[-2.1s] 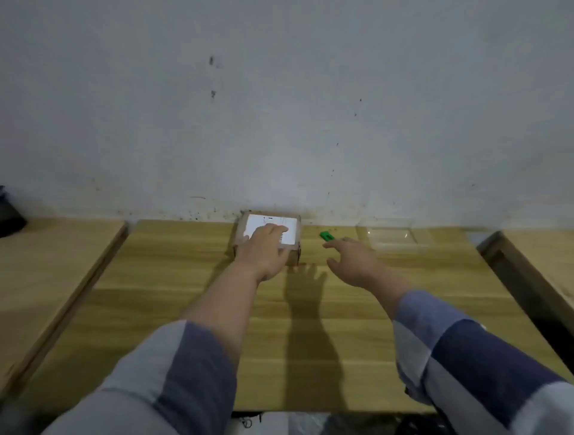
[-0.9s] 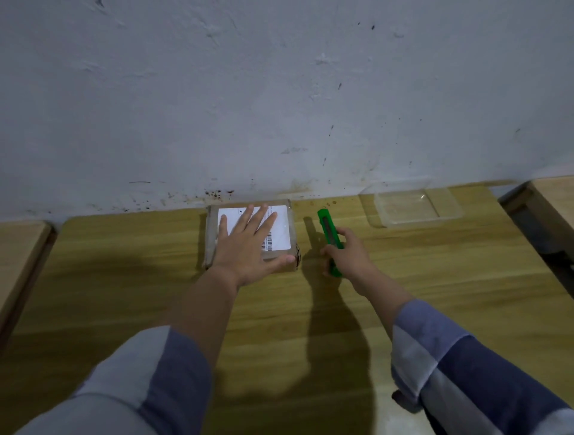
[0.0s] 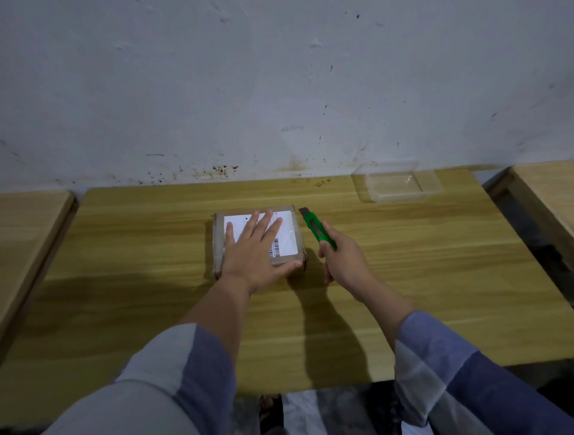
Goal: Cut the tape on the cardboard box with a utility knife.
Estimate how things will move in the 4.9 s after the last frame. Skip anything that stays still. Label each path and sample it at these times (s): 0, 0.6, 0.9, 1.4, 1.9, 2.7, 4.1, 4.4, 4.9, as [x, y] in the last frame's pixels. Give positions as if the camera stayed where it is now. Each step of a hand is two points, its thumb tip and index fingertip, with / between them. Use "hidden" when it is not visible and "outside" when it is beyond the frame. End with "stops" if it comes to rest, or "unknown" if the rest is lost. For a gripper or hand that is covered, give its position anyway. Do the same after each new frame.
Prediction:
green utility knife: [320, 233] [309, 229] [311, 228] [312, 229] [313, 233] [310, 222] [316, 244] [316, 244] [313, 230]
right hand: [321, 241]/[323, 216] [316, 238]/[315, 214] [317, 237]/[318, 213] [317, 235]/[314, 213] [321, 242]/[316, 220] [313, 230]/[310, 208] [321, 252]/[313, 229] [319, 252]/[313, 229] [314, 238]/[309, 217]

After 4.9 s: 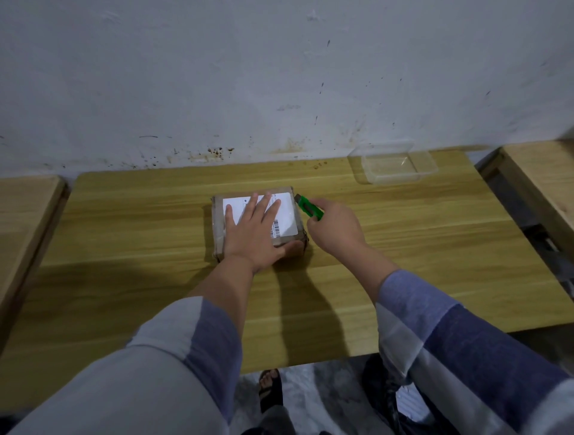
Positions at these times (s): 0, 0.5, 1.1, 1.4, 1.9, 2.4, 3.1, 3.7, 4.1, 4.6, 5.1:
cardboard box with white label: [259, 224] [259, 224] [259, 224] [259, 224] [258, 221] [258, 225] [263, 215] [278, 238] [279, 243] [276, 234] [275, 235]
green utility knife: [312, 209] [311, 214] [315, 226] [320, 239] [328, 219] [313, 217] [327, 191] [338, 244] [336, 249] [330, 237] [329, 238]
left hand: [302, 241]/[277, 196] [301, 239]/[277, 195] [300, 238]/[278, 196] [300, 239]/[278, 196] [298, 235]/[276, 193] [277, 231]/[264, 185] [278, 221]/[257, 182] [297, 243]/[260, 207] [303, 286]/[289, 228] [298, 278]/[294, 224] [301, 279]/[295, 224]
right hand: [313, 216]/[308, 196] [313, 223]/[307, 206] [315, 235]/[310, 218] [322, 248]/[314, 226] [332, 227]/[324, 203] [292, 235]/[316, 203] [307, 205]/[334, 182] [342, 253]/[343, 236] [340, 255]/[343, 238] [337, 242]/[338, 225] [334, 241]/[336, 225]

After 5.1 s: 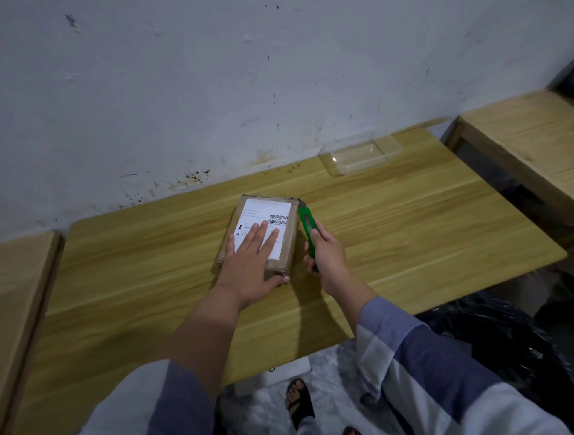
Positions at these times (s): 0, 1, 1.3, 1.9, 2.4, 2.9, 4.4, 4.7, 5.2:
green utility knife: [309, 230] [309, 241] [309, 248] [311, 264] [316, 271] [325, 265] [256, 247] [262, 246] [275, 245]
left hand: [291, 273]/[275, 224] [291, 271]/[274, 223] [292, 270]/[273, 222] [294, 265]/[270, 221] [294, 263]/[269, 220] [295, 258]/[268, 217] [242, 261]/[235, 225] [242, 260]/[236, 225] [253, 260]/[236, 219]
right hand: [313, 231]/[314, 217] [311, 245]/[310, 227] [312, 254]/[311, 232] [319, 268]/[314, 250] [325, 274]/[316, 256] [334, 268]/[326, 249] [275, 238]/[259, 231] [285, 237]/[265, 230] [300, 233]/[276, 227]

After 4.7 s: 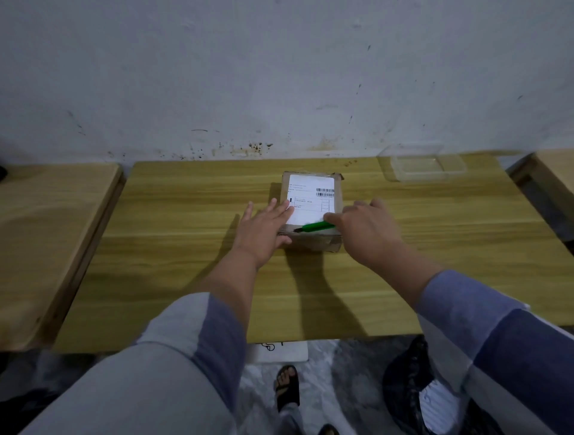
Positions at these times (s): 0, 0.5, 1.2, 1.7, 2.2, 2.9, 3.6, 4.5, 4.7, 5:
green utility knife: [318, 226] [329, 229] [356, 230] [382, 228] [376, 228] [352, 203] [354, 210] [374, 245] [386, 239] [385, 224]
left hand: [291, 236]/[293, 201] [301, 238]/[295, 196] [316, 243]/[314, 197] [335, 233]/[315, 196] [343, 210]/[323, 182] [343, 213]/[322, 182] [333, 204]/[323, 183] stops
right hand: [344, 223]/[324, 212] [359, 223]/[335, 213] [390, 220]/[363, 208] [407, 227]/[392, 213] [386, 235]/[386, 222] [360, 203]/[359, 192] [361, 210]/[360, 197] [387, 242]/[376, 231] [401, 239]/[392, 223] [382, 220]/[389, 210]

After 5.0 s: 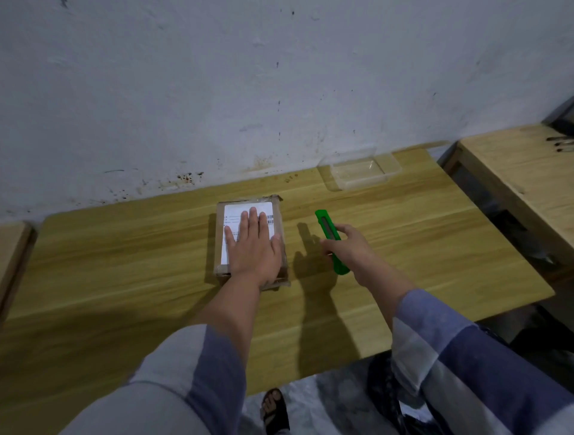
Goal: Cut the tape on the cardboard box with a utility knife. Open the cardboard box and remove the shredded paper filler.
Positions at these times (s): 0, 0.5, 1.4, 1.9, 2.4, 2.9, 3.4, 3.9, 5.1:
cardboard box with white label: [251, 242] [249, 242] [252, 243] [254, 248] [297, 281] [303, 296] [301, 292] [310, 297] [298, 274]
green utility knife: [332, 239] [308, 205] [316, 210] stops
left hand: [275, 232]/[260, 210] [287, 236]/[259, 207] [288, 245]/[264, 213] [279, 269]/[201, 251] [297, 313]/[245, 266] [297, 323]/[256, 276] [297, 331]/[254, 277] [296, 325]/[248, 281] [262, 224]/[240, 187]
right hand: [324, 241]/[331, 226] [306, 216]/[317, 212] [275, 199]/[265, 198] [297, 223]/[290, 212] [343, 277]/[343, 255] [341, 311]/[345, 278] [328, 313]/[325, 287] [332, 300]/[347, 256] [325, 206]/[330, 173]

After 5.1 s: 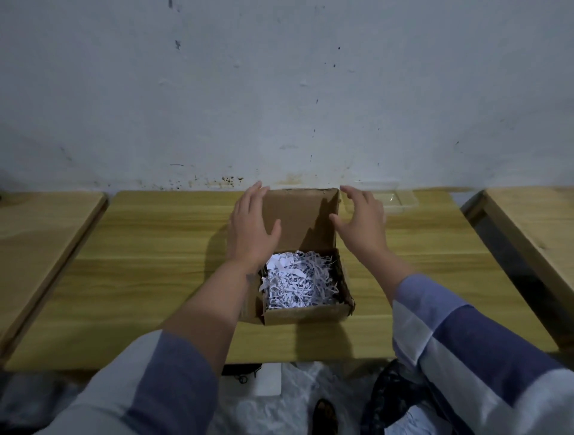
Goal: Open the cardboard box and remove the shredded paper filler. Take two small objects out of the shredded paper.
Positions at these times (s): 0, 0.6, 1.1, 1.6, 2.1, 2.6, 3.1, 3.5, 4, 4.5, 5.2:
white shredded paper filler: [300, 280] [302, 282] [301, 273] [300, 276] [299, 277] [315, 250] [435, 268] [436, 286] [454, 288] [438, 287] [442, 288]
left hand: [277, 216]/[266, 185] [303, 281]/[296, 241] [295, 294]/[298, 247] [291, 302]/[296, 252] [285, 288]/[297, 257] [311, 249]/[317, 229] [414, 270]/[424, 251] [403, 291]/[416, 260] [411, 270]/[418, 252] [383, 270]/[387, 251] [419, 286]/[392, 255]
right hand: [332, 213]/[341, 188] [308, 283]/[308, 251] [309, 299]/[306, 255] [306, 303]/[299, 254] [299, 294]/[298, 258] [318, 264]/[314, 217] [418, 286]/[423, 244] [419, 302]/[417, 262] [431, 278]/[422, 262] [447, 275]/[445, 268] [429, 247]/[424, 250]

